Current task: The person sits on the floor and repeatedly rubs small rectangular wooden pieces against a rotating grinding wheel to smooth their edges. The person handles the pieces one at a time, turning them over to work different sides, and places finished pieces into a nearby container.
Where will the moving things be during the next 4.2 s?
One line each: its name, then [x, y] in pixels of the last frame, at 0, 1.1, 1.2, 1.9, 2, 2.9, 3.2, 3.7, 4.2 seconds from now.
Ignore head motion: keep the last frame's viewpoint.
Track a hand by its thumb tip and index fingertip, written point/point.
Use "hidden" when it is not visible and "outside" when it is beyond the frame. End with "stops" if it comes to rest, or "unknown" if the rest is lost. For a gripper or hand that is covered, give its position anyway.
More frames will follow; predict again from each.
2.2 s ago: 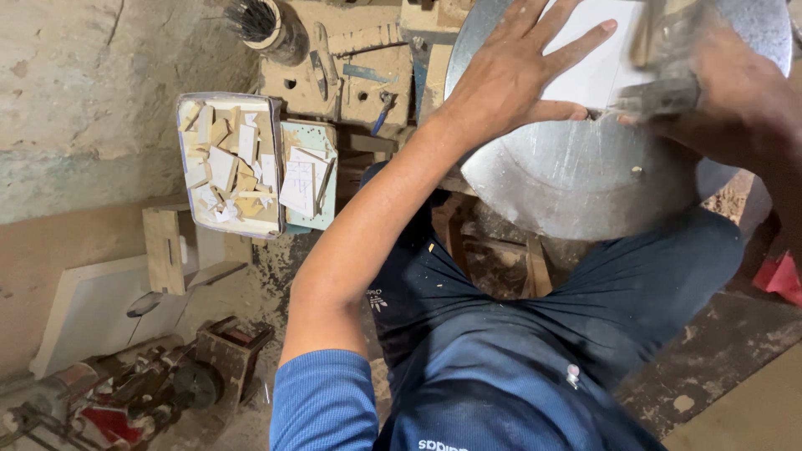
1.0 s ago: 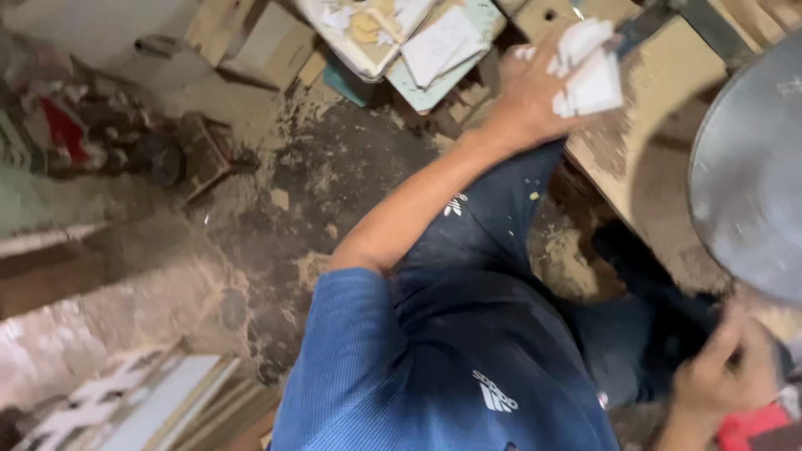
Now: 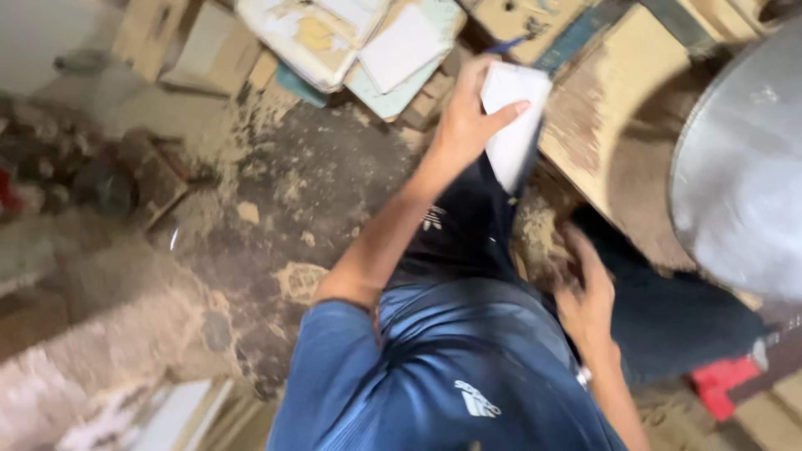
white wooden piece with blue markings: [514, 115] [790, 245] [794, 233] outside outside outside outside outside outside
left hand: [511, 101]/[484, 71] [727, 246]/[785, 196] [734, 239]/[797, 187] [747, 231]/outside [750, 231]/outside [754, 228]/outside [753, 228]/outside [749, 226]/outside [750, 226]/outside
right hand: [553, 268]/[571, 235] [740, 257]/[794, 237] [742, 256]/[797, 230] [765, 245]/outside [767, 245]/outside [776, 240]/outside [773, 239]/outside [769, 240]/outside [775, 242]/outside

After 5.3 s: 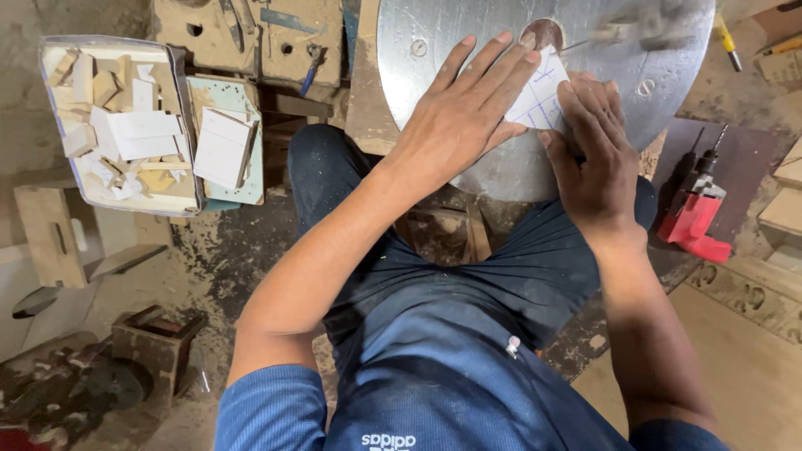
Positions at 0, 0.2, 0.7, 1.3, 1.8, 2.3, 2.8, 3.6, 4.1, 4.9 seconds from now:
white wooden piece with blue markings: [540, 98] [541, 96] [543, 92] [541, 91] [528, 124] [513, 148] [516, 128] [520, 114] [524, 110] [524, 107]
left hand: [523, 133]/[532, 53] [523, 132]/[533, 52] [524, 128]/[536, 50] [521, 124]/[535, 48] [508, 155]/[518, 86] [498, 185]/[502, 120] [519, 172]/[498, 106] [521, 162]/[498, 94] [523, 157]/[500, 90] [524, 155]/[500, 87]
right hand: [549, 135]/[563, 88] [547, 134]/[565, 88] [551, 129]/[568, 83] [548, 127]/[563, 84] [534, 164]/[554, 120] [556, 153]/[553, 141] [555, 117]/[548, 101] [551, 103]/[544, 83] [552, 98]/[544, 80] [546, 91]/[543, 80]

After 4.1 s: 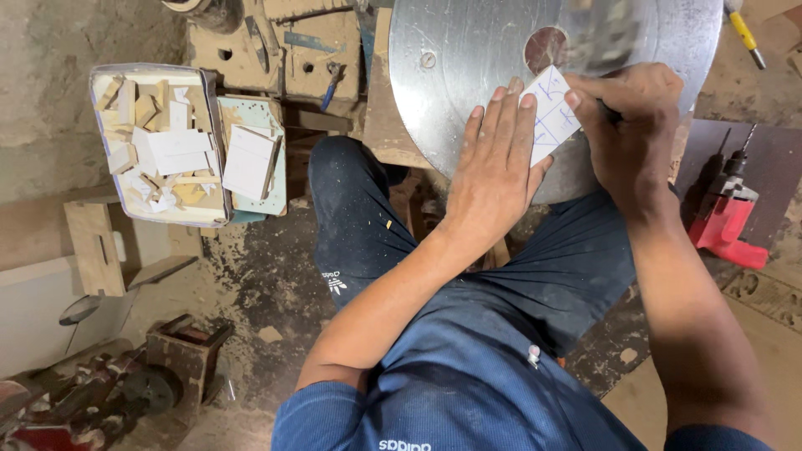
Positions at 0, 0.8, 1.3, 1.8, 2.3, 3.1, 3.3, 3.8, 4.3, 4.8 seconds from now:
white wooden piece with blue markings: [548, 116] [547, 114] [547, 114] [544, 108] [544, 107] [548, 100] [548, 99] [548, 99] [548, 100] [542, 97]
left hand: [548, 163]/[524, 98] [548, 160]/[523, 96] [546, 159]/[523, 94] [545, 157]/[521, 93] [542, 151]/[519, 89] [546, 149]/[524, 85] [544, 148]/[524, 84] [538, 150]/[525, 83] [538, 148]/[524, 78] [540, 139]/[532, 67]
right hand: [576, 104]/[567, 87] [570, 98]/[566, 87] [572, 99]/[567, 85] [572, 100]/[565, 87] [574, 97]/[569, 83] [581, 93]/[574, 81] [579, 92]/[576, 83] [578, 90]/[578, 72] [584, 96]/[582, 80] [575, 102]/[582, 84]

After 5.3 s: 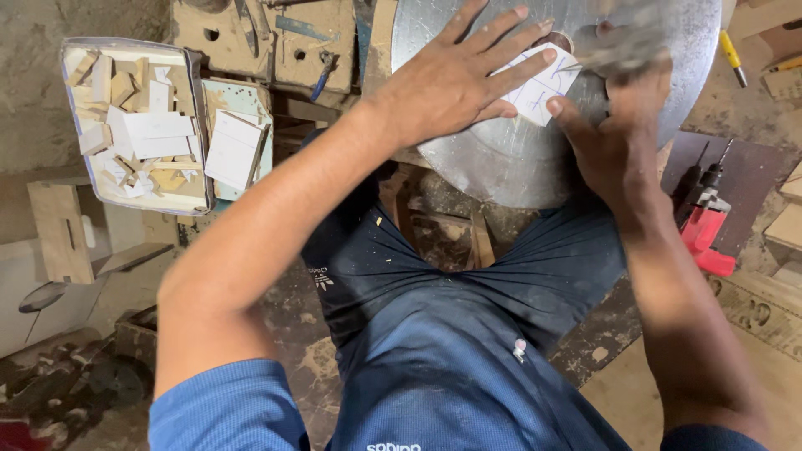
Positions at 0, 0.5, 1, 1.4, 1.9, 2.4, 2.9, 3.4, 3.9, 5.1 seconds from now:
white wooden piece with blue markings: [535, 78] [542, 56] [555, 46] [549, 52] [546, 52] [551, 65] [554, 69] [551, 67] [551, 68] [546, 70]
left hand: [512, 116]/[553, 52] [508, 81]/[565, 54] [523, 66]/[584, 39] [517, 68]/[572, 32] [521, 77]/[571, 26] [520, 96]/[571, 35] [531, 111]/[566, 40] [535, 113]/[568, 37] [544, 112]/[562, 35] [557, 108]/[555, 36]
right hand: [549, 109]/[584, 61] [534, 108]/[592, 69] [530, 102]/[605, 62] [537, 105]/[613, 49] [544, 105]/[592, 53] [552, 108]/[616, 44] [569, 107]/[585, 96] [570, 104]/[585, 89] [578, 103]/[589, 88] [587, 83]/[595, 63]

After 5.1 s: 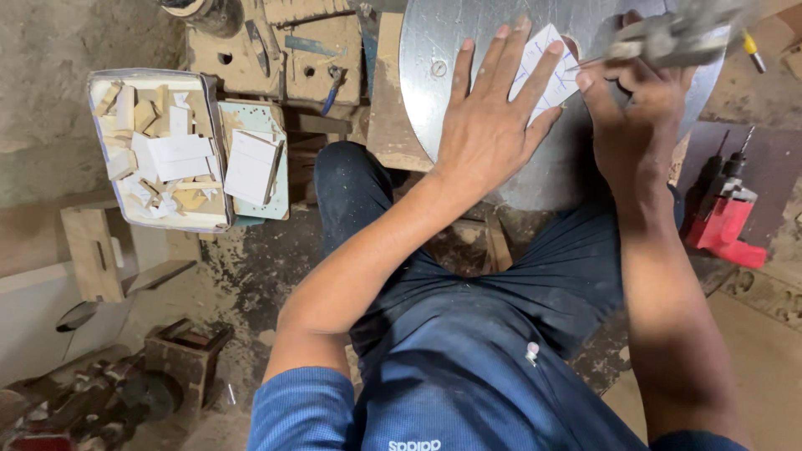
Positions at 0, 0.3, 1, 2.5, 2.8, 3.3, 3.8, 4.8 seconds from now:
white wooden piece with blue markings: [544, 73] [545, 67] [542, 68] [540, 68] [519, 108] [510, 107] [508, 120] [556, 115]
small white wooden offcut: hidden hidden hidden [538, 37] [544, 30] [334, 7] hidden hidden
left hand: [557, 110]/[549, 39] [559, 105]/[545, 40] [555, 106]/[532, 38] [545, 96]/[506, 7] [525, 117]/[526, 36] [351, 27]/[325, 2] unknown
right hand: [585, 83]/[593, 62] [587, 68]/[591, 61] [580, 61]/[586, 41] [712, 74]/[722, 53] [646, 46]/[625, 29] [595, 136]/[596, 115] [538, 158]/[534, 130] [638, 133]/[664, 88]

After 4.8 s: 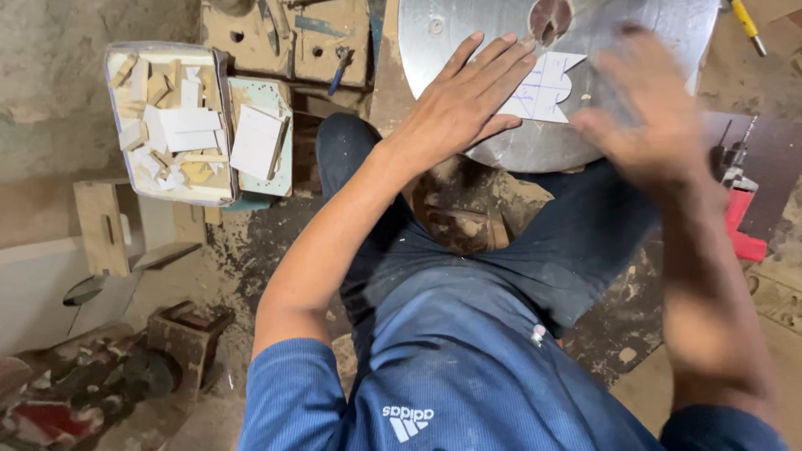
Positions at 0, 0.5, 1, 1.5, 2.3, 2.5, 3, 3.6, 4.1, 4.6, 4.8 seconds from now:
white wooden piece with blue markings: [539, 88] [542, 79] [544, 71] [543, 68] [544, 67] [542, 66] [543, 67] [543, 67] [542, 61] stops
left hand: [516, 124]/[530, 55] [522, 116]/[533, 45] [524, 110]/[537, 38] [525, 106]/[535, 35] [524, 105]/[535, 30] [524, 104]/[535, 29] [523, 103]/[535, 29] [522, 103]/[535, 27] [524, 98]/[533, 21] stops
right hand: [615, 106]/[639, 61] [554, 119]/[575, 48] [558, 111]/[577, 41] [558, 109]/[573, 33] [558, 106]/[577, 34] [553, 103]/[573, 34] stops

